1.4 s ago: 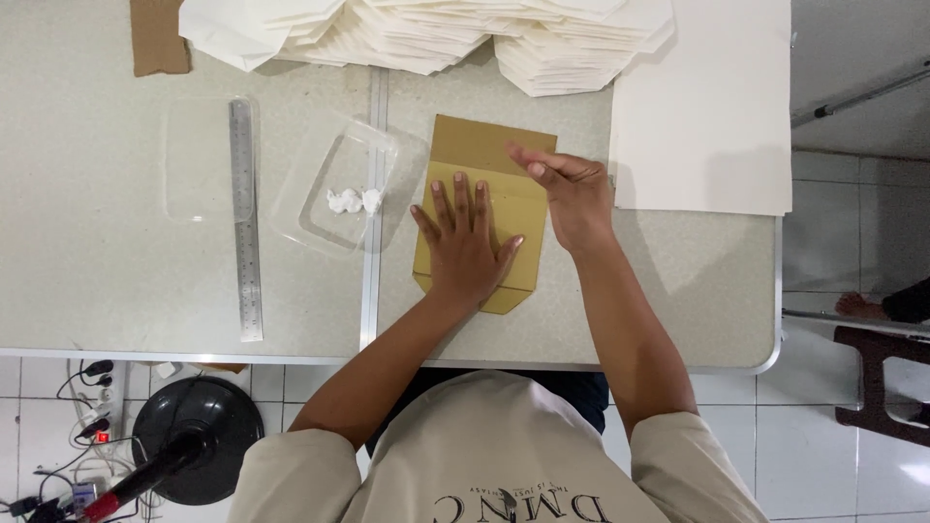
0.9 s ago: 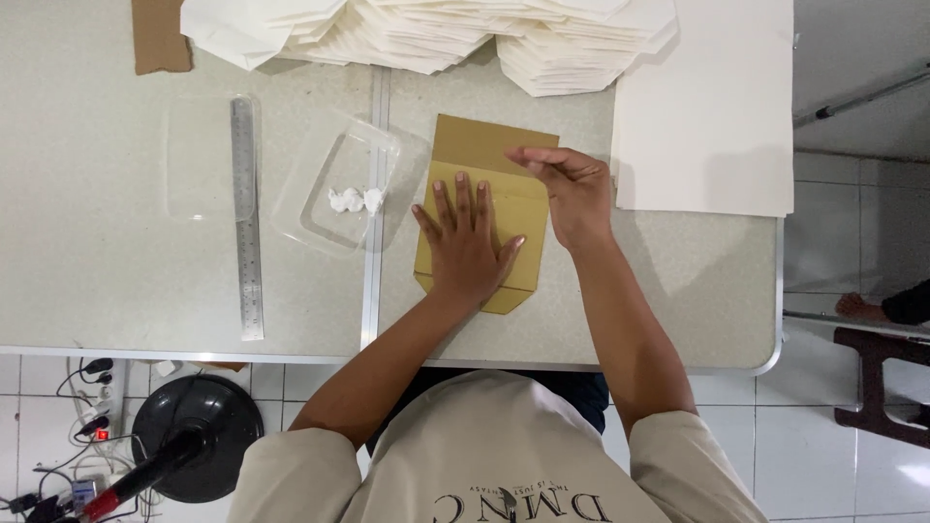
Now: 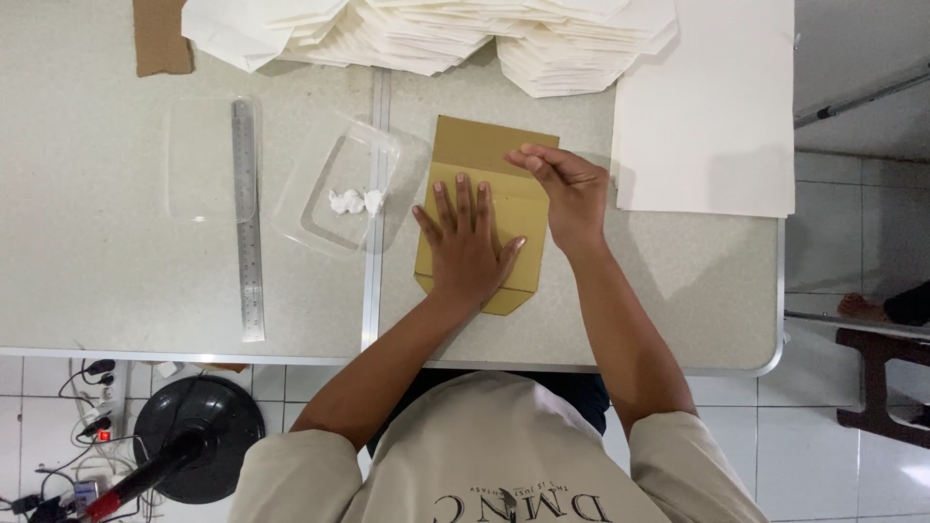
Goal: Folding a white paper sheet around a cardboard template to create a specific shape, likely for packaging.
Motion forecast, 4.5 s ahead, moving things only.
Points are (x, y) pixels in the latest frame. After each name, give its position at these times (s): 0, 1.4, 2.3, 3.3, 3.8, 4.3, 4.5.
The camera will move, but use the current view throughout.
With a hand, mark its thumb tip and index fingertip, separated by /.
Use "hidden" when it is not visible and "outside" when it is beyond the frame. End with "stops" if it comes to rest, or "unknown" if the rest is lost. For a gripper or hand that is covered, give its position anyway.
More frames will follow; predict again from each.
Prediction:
left hand: (523, 240)/(484, 186) (521, 238)/(482, 186) (525, 237)/(452, 185) (523, 243)/(464, 184) stops
right hand: (529, 156)/(525, 147) (535, 170)/(533, 156) (532, 161)/(542, 119) (618, 191)/(647, 158) (628, 190)/(643, 170) (638, 191)/(641, 184) (640, 187)/(643, 180)

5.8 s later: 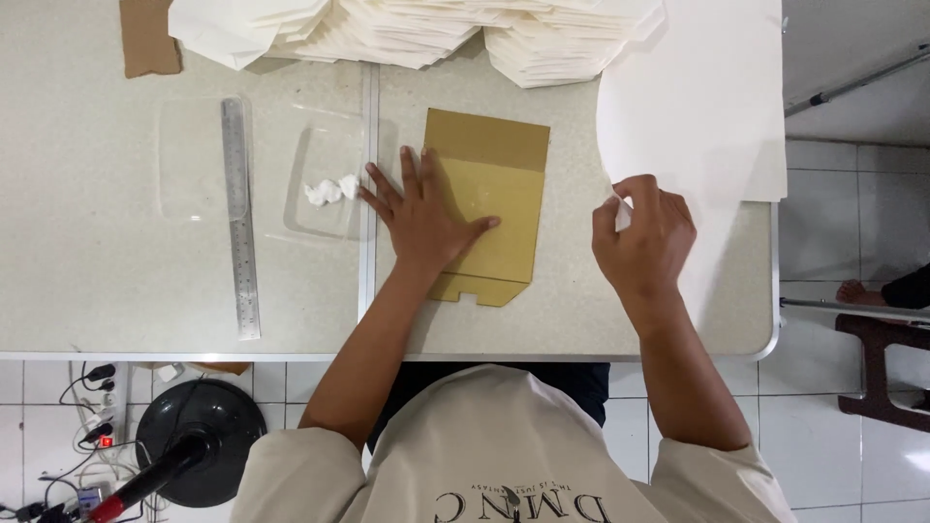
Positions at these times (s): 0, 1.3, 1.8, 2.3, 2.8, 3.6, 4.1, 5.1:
tan cardboard template: (482, 205) (494, 214) (506, 206) (413, 106) (280, 134) (501, 211) (477, 211) (481, 219)
white paper sheet: (677, 153) (614, 210) (611, 208) (581, 227) (530, 245) (486, 243) stops
left hand: (497, 224)/(423, 150) (509, 171)/(462, 126) (507, 150)/(478, 110) (314, 70)/(339, 97) (50, 131)/(79, 78) (437, 124)/(452, 142) (402, 131)/(416, 138) (502, 228)/(504, 199)
right hand: (622, 202)/(621, 198) (764, 186)/(770, 192) (759, 190)/(757, 177) (711, 190)/(704, 183) (628, 183)/(632, 179) (485, 222)/(493, 152) (544, 172)/(587, 122) (541, 224)/(566, 192)

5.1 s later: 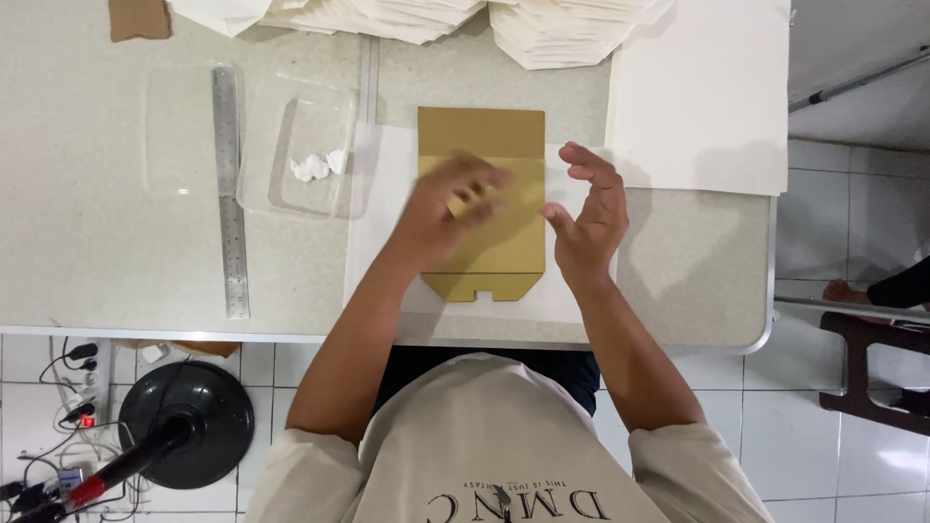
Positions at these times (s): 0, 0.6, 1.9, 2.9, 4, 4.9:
left hand: (505, 210)/(507, 181) (537, 248)/(537, 248) (511, 225)/(512, 223) (479, 195)/(481, 206) (436, 187)/(425, 143) (469, 242)/(426, 151)
right hand: (545, 207)/(571, 176) (539, 257)/(577, 175) (510, 215)/(541, 176) (540, 194)/(545, 188) (497, 188)/(509, 150) (532, 162)/(546, 153)

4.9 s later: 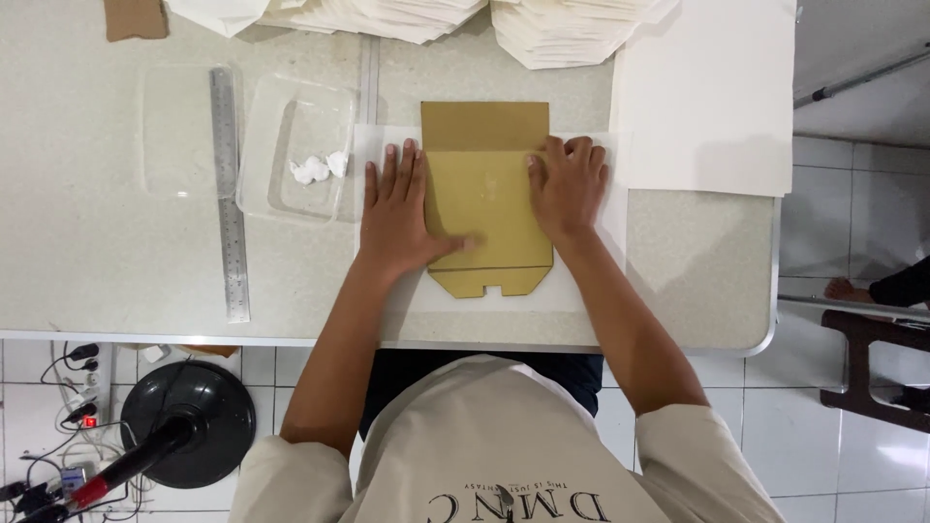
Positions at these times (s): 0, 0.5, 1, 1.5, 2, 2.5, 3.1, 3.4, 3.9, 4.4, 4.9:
tan cardboard template: (487, 198) (493, 185) (490, 175) stops
left hand: (469, 244)/(426, 152) (453, 291)/(442, 173) (450, 283)/(437, 170) (449, 278)/(431, 171) (445, 274)/(429, 172) (439, 199)/(419, 131) (442, 168)/(422, 128) (441, 168)/(423, 129) (439, 166)/(421, 127) (440, 161)/(421, 124) (436, 156)/(413, 132)
right hand: (533, 161)/(547, 153) (527, 289)/(537, 184) (520, 282)/(537, 182) (515, 277)/(539, 177) (515, 281)/(538, 182) (547, 183)/(557, 134) (545, 172)/(547, 140) (544, 171)/(547, 141) (545, 172)/(548, 139) (543, 173)/(548, 137) (558, 187)/(559, 130)

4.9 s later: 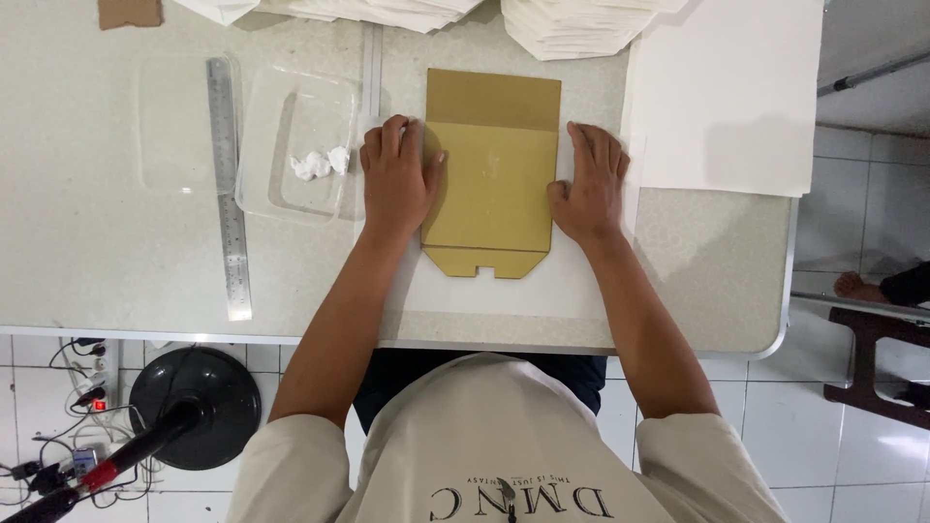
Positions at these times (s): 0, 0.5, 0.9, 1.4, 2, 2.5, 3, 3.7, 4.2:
left hand: (439, 153)/(416, 127) (448, 160)/(424, 133) (493, 206)/(423, 126) (491, 209)/(423, 126) (489, 208)/(421, 125) (476, 196)/(423, 128) (449, 192)/(421, 128) (482, 195)/(420, 126) (479, 192)/(423, 127)
right hand: (566, 186)/(569, 126) (562, 185)/(562, 138) (559, 185)/(561, 138) (604, 195)/(671, 157) (614, 183)/(641, 129) (479, 192)/(474, 128) (472, 198)/(457, 137) (513, 176)/(511, 131) (477, 207)/(480, 156)

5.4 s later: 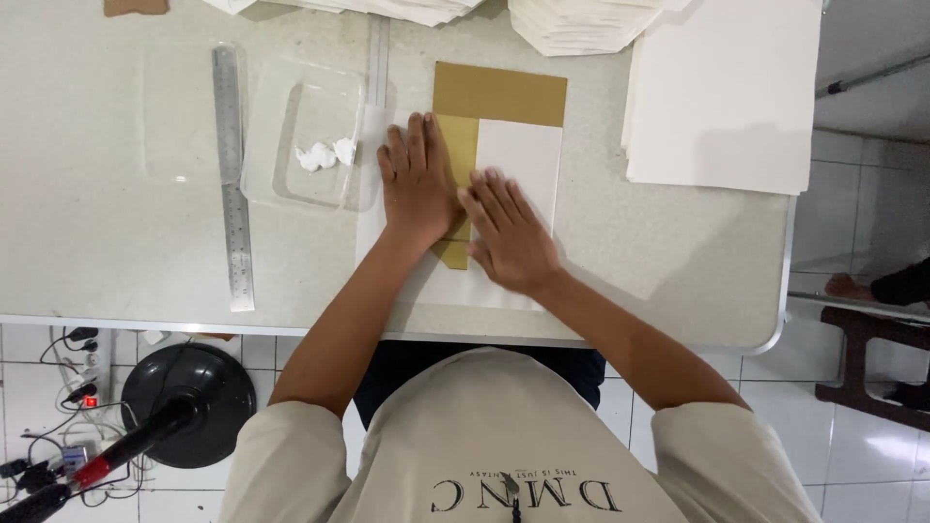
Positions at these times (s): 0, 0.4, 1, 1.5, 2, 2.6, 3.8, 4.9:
left hand: (467, 189)/(428, 120) (486, 188)/(431, 121) (486, 186)/(431, 121) (485, 178)/(431, 112) (485, 179)/(431, 114) (458, 184)/(386, 137) (438, 201)/(403, 158) (474, 214)/(467, 223)
right hand: (462, 245)/(460, 190) (474, 294)/(473, 239) (540, 292)/(540, 261) (519, 275)/(537, 174) (524, 273)/(552, 180) (486, 198)/(498, 147) stops

